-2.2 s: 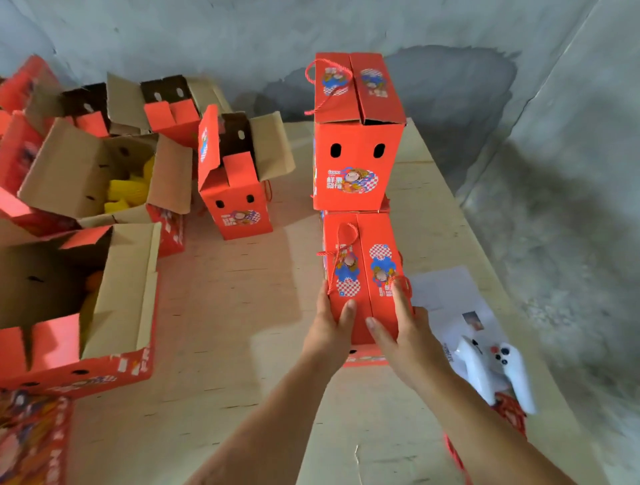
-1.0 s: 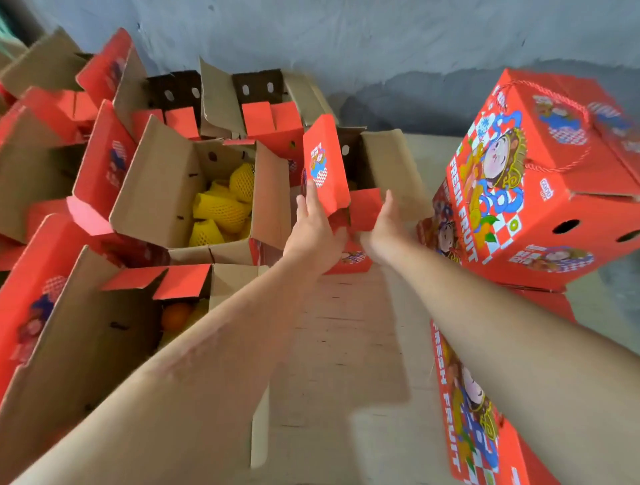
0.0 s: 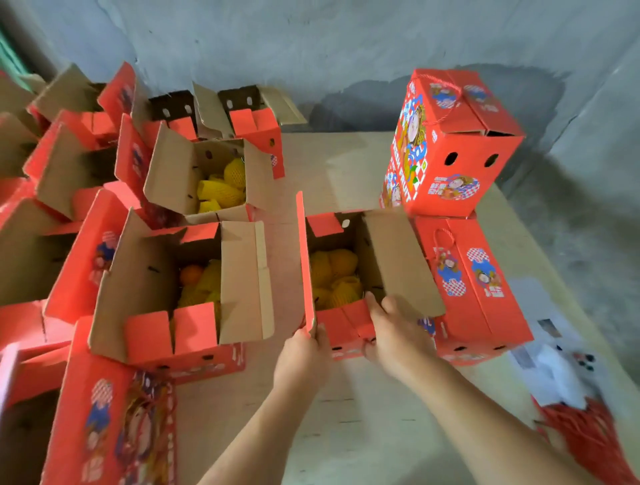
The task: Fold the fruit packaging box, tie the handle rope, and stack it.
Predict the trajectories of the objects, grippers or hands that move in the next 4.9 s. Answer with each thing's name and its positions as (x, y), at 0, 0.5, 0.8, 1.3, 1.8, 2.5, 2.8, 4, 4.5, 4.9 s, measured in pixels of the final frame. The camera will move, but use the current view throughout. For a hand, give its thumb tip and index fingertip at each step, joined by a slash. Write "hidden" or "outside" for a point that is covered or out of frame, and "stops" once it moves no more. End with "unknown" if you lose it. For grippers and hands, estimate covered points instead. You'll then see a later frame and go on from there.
red fruit box with rope handles: (342, 285) (400, 423) (430, 460) (414, 435) (415, 429) (410, 423) (416, 431) (408, 423) (409, 425) (420, 450)
left hand: (318, 324)/(317, 347) outside (373, 477)/(382, 455) (342, 438)/(351, 425) (351, 409)/(352, 406) (359, 403)/(342, 356) (343, 396)/(340, 358) (396, 406)/(385, 341) (395, 392)/(370, 334) (393, 401)/(349, 363)
right hand: (363, 344)/(371, 293) (513, 432)/(453, 408) outside/(471, 446) (505, 452)/(492, 433) (562, 456)/(541, 439) (466, 435)/(511, 397) (527, 395)/(509, 388) (468, 437)/(480, 377) (466, 424)/(477, 384) (463, 478)/(503, 478)

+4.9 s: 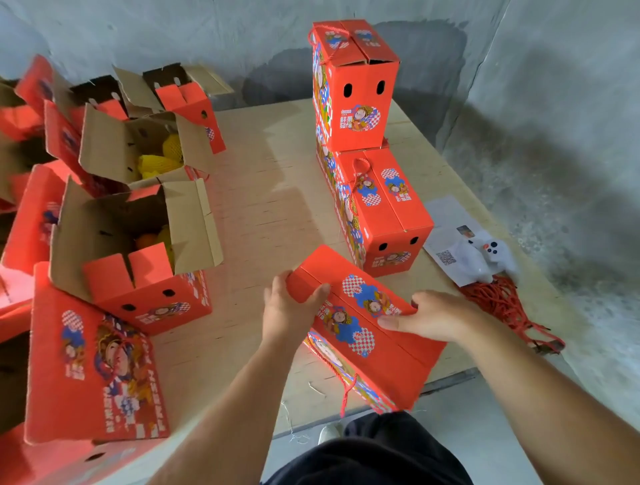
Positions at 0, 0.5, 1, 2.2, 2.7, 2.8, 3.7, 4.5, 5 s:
red fruit box with rope handles: (358, 325) (357, 321) (358, 321) (372, 224) (401, 156) (399, 158) (381, 147) (404, 146) (404, 146)
red fruit box with rope handles: (138, 258) (138, 258) (138, 258) (138, 258) (138, 258) (138, 258) (138, 258) (138, 251) (163, 256)
left hand: (325, 284)/(291, 270) (339, 284)/(314, 285) (330, 241)/(367, 266) (327, 180)/(311, 153) (394, 141)/(390, 134) (390, 140)/(380, 133) (396, 139)/(378, 127) (158, 279)/(143, 264) (171, 304)/(165, 277)
right hand: (376, 315)/(414, 320) (389, 308)/(393, 304) (333, 335)/(326, 319) outside/(370, 4) (404, 134)/(413, 114) (415, 132)/(422, 115) (425, 132)/(423, 121) (155, 284)/(161, 250) (207, 289)/(189, 275)

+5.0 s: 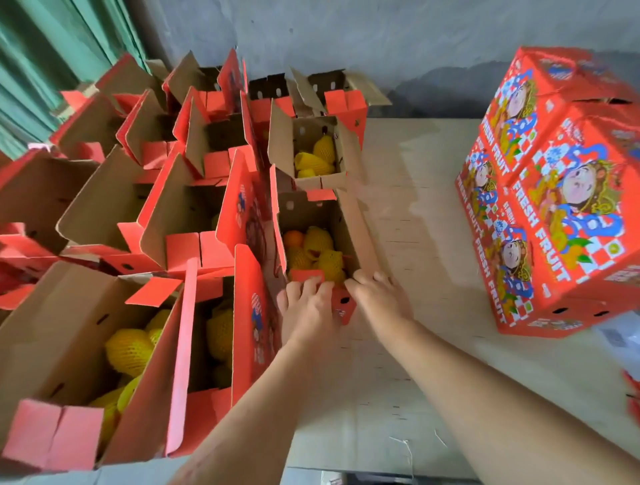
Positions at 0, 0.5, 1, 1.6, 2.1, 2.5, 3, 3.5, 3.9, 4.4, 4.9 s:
red fruit box with rope handles: (318, 255) (423, 314) (435, 323) (446, 343) (449, 346) (442, 339) (440, 344) (444, 345) (448, 344) (446, 343) (440, 345)
left hand: (335, 309)/(330, 280) (543, 394)/(561, 357) (387, 283)/(390, 282) (413, 339)/(406, 333) (356, 322)/(386, 319) (393, 330)/(366, 294) (395, 310)/(382, 292) (369, 292)/(382, 285) (388, 274)/(396, 273) (418, 317)/(409, 286) (420, 322)/(404, 286)
right hand: (362, 302)/(346, 282) (505, 326)/(488, 311) (510, 346)/(502, 316) (551, 362)/(512, 324) (595, 343)/(525, 322) (566, 383)/(560, 397) (501, 319)/(512, 321) (517, 295)/(506, 283) (544, 276)/(520, 272) (506, 309)/(507, 299) (487, 326)/(490, 282)

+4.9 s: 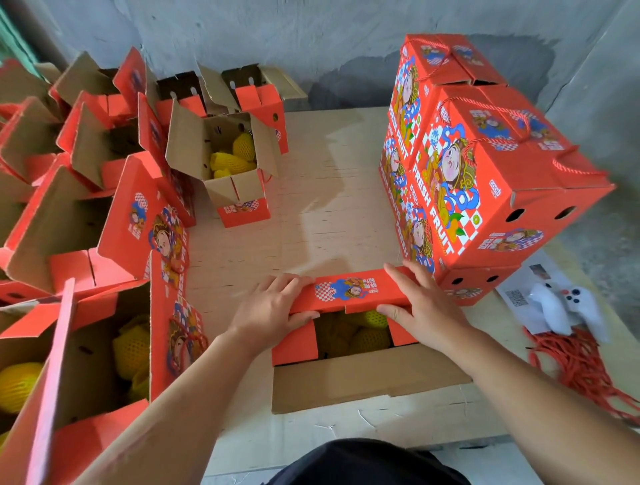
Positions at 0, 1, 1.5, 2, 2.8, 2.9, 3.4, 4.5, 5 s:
red fruit box with rope handles: (350, 330) (349, 330) (343, 329) (344, 326) (346, 330) (343, 326) (355, 307) (343, 317) (346, 314)
left hand: (318, 312)/(309, 278) (290, 322)/(303, 308) (310, 336)/(298, 311) (319, 333)/(299, 316) (332, 381)/(315, 326) (338, 359)/(319, 329) (387, 360)/(387, 360) (282, 311)/(287, 289) (322, 338)/(247, 299)
right hand: (381, 306)/(388, 264) (416, 352)/(440, 296) (369, 359)/(393, 297) (368, 349)/(389, 300) (370, 373)/(388, 315) (374, 357)/(396, 305) (373, 315)/(411, 270) (382, 276)/(387, 221) (380, 295)/(383, 263)

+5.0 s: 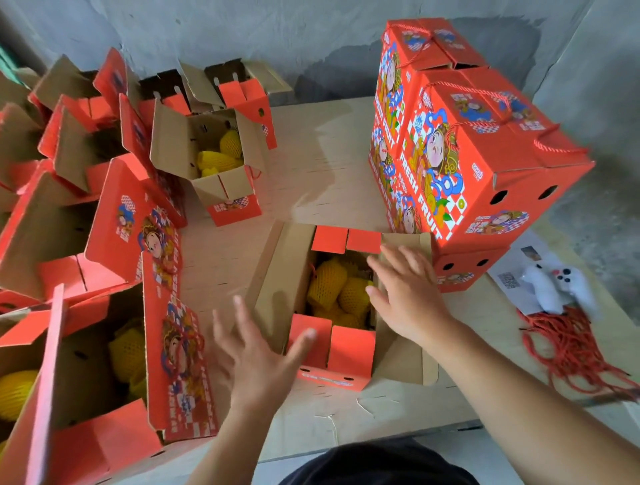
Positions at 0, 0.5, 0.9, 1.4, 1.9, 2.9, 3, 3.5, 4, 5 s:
red fruit box with rope handles: (338, 305) (335, 308) (338, 304) (345, 308) (362, 329) (368, 334) (367, 334) stops
left hand: (313, 330)/(238, 296) (281, 300)/(281, 278) (325, 323)/(315, 288) (348, 324)/(315, 279) (321, 351)/(323, 279) (343, 371)/(336, 314) (350, 372)/(332, 318) (317, 312)/(290, 294) (352, 312)/(343, 270) (362, 311)/(343, 273)
right hand: (370, 285)/(372, 253) (375, 268)/(383, 237) (337, 276)/(353, 240) (338, 278)/(357, 248) (376, 312)/(380, 283) (396, 308)/(393, 280) (391, 313)/(387, 281) (387, 315)/(389, 284) (387, 314)/(395, 282) (372, 372)/(391, 324)

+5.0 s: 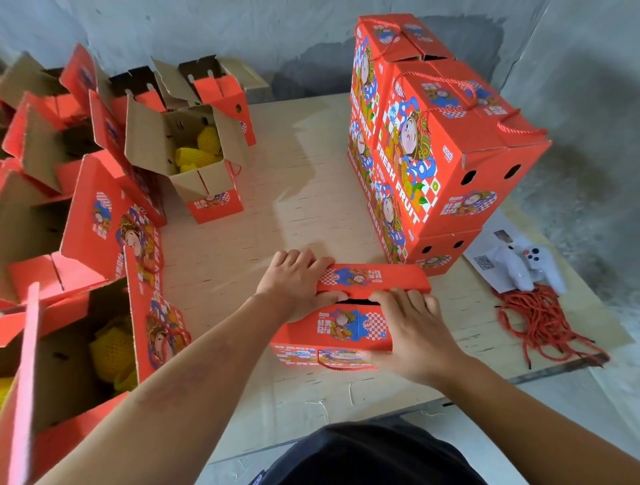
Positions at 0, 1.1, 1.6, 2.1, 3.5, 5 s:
red fruit box with rope handles: (348, 317) (350, 315) (351, 302) (350, 312) (369, 281) (373, 214)
left hand: (347, 293)/(328, 260) (298, 297)/(288, 295) (320, 254)/(298, 251) (320, 290)/(305, 313) (330, 283)/(327, 276) (362, 248)/(363, 269)
right hand: (360, 350)/(375, 305) (364, 286)/(378, 267) (368, 291)/(396, 289) (367, 297)/(364, 264) (326, 203)/(327, 219) (368, 308)/(371, 252)

